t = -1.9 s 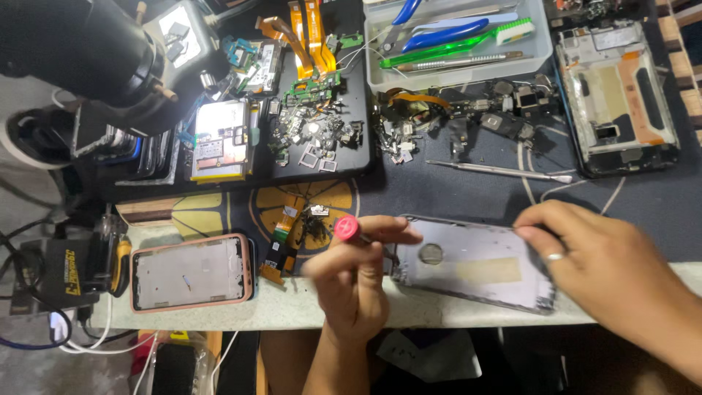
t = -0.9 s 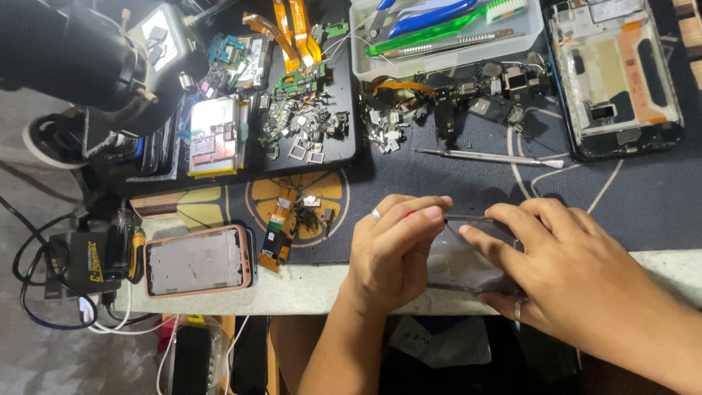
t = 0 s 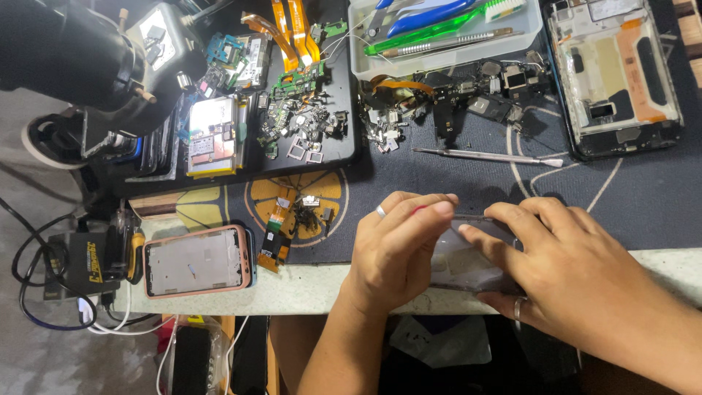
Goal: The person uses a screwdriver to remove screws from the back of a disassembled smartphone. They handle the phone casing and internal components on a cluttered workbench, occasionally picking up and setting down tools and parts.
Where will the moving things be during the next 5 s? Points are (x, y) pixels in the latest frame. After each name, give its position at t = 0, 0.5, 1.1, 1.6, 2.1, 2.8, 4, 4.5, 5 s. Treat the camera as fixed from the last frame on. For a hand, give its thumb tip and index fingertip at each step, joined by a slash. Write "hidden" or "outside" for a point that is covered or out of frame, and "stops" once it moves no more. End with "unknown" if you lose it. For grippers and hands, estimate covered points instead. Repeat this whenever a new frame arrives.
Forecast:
red-capped precision screwdriver: (428, 212) (451, 199) (441, 193) (435, 199) (437, 198) (433, 197) (403, 215) (375, 206) (456, 245)
silver iPhone back housing: (469, 256) (470, 256) (468, 255) (466, 255) (464, 255) (463, 254) (460, 250) (468, 259) (586, 293)
left hand: (447, 215)/(442, 199) (450, 212)/(473, 187) (453, 207)/(459, 184) (462, 219)/(455, 190) (459, 211)/(448, 182) (456, 202)/(446, 185) (406, 211)/(368, 205) (364, 192)/(323, 189) (436, 219)/(429, 216)
right hand: (492, 307)/(473, 232) (485, 307)/(474, 231) (483, 304)/(469, 229) (485, 302)/(468, 228) (487, 298)/(481, 235) (487, 301)/(479, 235) (495, 304)/(486, 235) (502, 302)/(496, 239) outside/(627, 236)

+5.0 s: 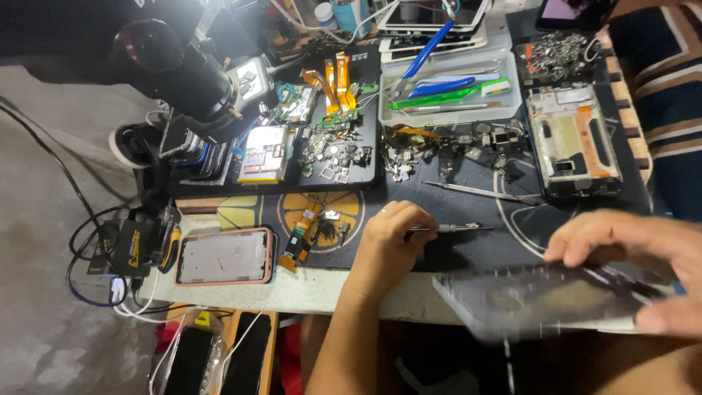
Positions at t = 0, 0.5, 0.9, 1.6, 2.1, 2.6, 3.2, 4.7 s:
silver iPhone back housing: (548, 300) (490, 220) (477, 209) (515, 215) (471, 211) (437, 319) (384, 394) (622, 132)
left hand: (433, 234)/(428, 228) (435, 244)/(427, 226) (394, 234)/(396, 187) (437, 242)/(431, 250) (418, 234)/(384, 203) (396, 336)/(405, 317) outside/(365, 381) (419, 258)/(411, 234)
right hand: (641, 320)/(578, 256) (542, 268)/(526, 218) (505, 255)/(527, 194) (532, 187)/(524, 163) (512, 193)/(503, 185) (481, 310)/(471, 303) (464, 286)/(461, 264) (663, 114)/(647, 113)

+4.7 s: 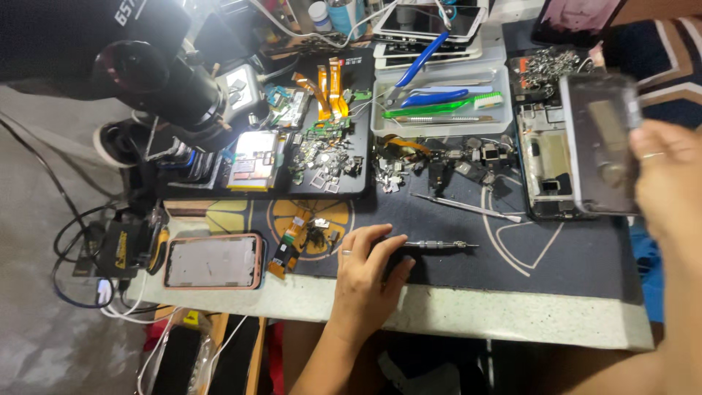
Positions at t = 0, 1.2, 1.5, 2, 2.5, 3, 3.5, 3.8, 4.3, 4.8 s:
silver iPhone back housing: (603, 145) (653, 124) (667, 122) (672, 118) (672, 117) (692, 112) (699, 114) (674, 118) (679, 119) (682, 119)
phone midframe with orange strip: (551, 160) (551, 160) (551, 160) (551, 160) (551, 160) (551, 160) (534, 132) (519, 130) (521, 129) (508, 128)
left hand: (409, 263)/(401, 239) (411, 261)/(404, 233) (412, 260)/(405, 233) (411, 258)/(405, 232) (410, 257)/(404, 232) (529, 232)/(515, 198) (535, 190)/(519, 188) (515, 179)/(502, 187) (515, 180)/(503, 185) (503, 171)/(498, 171)
right hand: (642, 130)/(627, 128) (671, 138)/(623, 117) (676, 137)/(624, 114) (679, 133)/(626, 116) (682, 132)/(625, 117) (690, 109)/(620, 114) outside/(668, 110) (682, 121)/(630, 114) (689, 127)/(634, 116) (690, 128)/(627, 118)

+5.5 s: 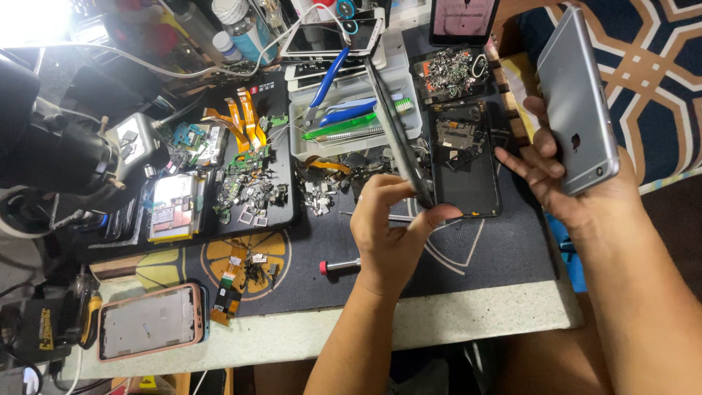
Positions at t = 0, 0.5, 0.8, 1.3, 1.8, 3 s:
silver iPhone back housing: (576, 102) (585, 99) (588, 98) (586, 100) (564, 142) (490, 132)
phone midframe with orange strip: (397, 132) (453, 136) (465, 152) (466, 155) (458, 144) (458, 144)
left hand: (456, 211)/(418, 189) (480, 226)/(464, 195) (487, 220)/(481, 200) (491, 222)/(487, 189) (496, 217)/(476, 176) (456, 216)/(432, 169)
right hand: (576, 103)/(530, 103) (597, 90)/(537, 100) (594, 89)/(536, 102) (594, 91)/(532, 107) (567, 121)/(527, 118) (520, 143)/(507, 138)

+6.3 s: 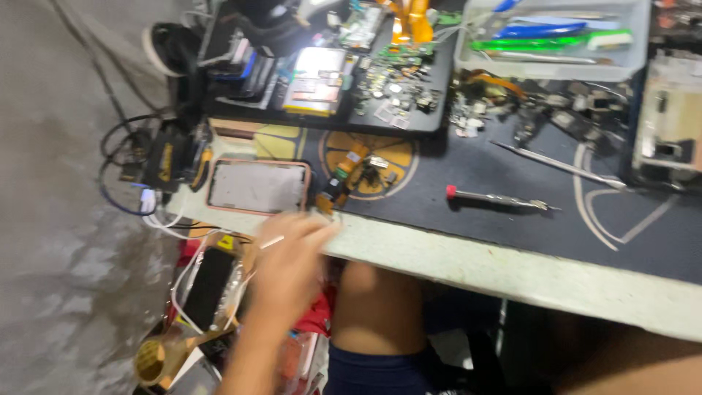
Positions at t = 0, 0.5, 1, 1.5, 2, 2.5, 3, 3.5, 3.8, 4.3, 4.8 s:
phone screen assembly with gray backplate: hidden hidden hidden hidden hidden outside (647, 196) (656, 196) (653, 197) stops
left hand: (320, 257)/(326, 230) (552, 234)/(561, 216) (549, 233)/(548, 225) (548, 228)/(548, 223) (555, 231)/(549, 225) (554, 231)/(550, 229) (558, 227)/(550, 226) (567, 228)/(557, 224) (569, 229)/(561, 225) stops
right hand: (694, 250)/(696, 229) outside outside outside outside outside outside outside outside outside outside

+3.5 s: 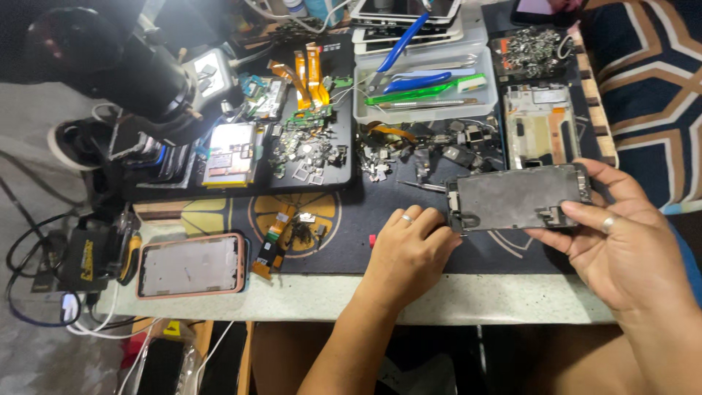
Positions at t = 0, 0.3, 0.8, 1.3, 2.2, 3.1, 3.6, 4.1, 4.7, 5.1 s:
red-capped precision screwdriver: (373, 239) (373, 239) (373, 239) (373, 239) (417, 243) (358, 212) (355, 212) (360, 208) (368, 206) (368, 205)
phone screen assembly with gray backplate: (519, 199) (517, 200) (517, 202) (516, 203) (528, 237) (467, 256) (435, 245) (424, 247) stops
left hand: (459, 242)/(450, 240) (461, 242)/(454, 240) (462, 242)/(455, 240) (460, 240)/(455, 240) (406, 251)/(405, 235) (348, 207)/(320, 190) (366, 205)/(349, 194) (384, 217)/(371, 203) (387, 217)/(375, 203) (389, 217)/(377, 203)
right hand: (574, 204)/(576, 165) (572, 203)/(571, 167) (575, 206)/(572, 165) (561, 212)/(569, 169) (559, 261)/(556, 208) (472, 291)/(486, 232) (422, 279)/(416, 232) (416, 276)/(407, 234) stops

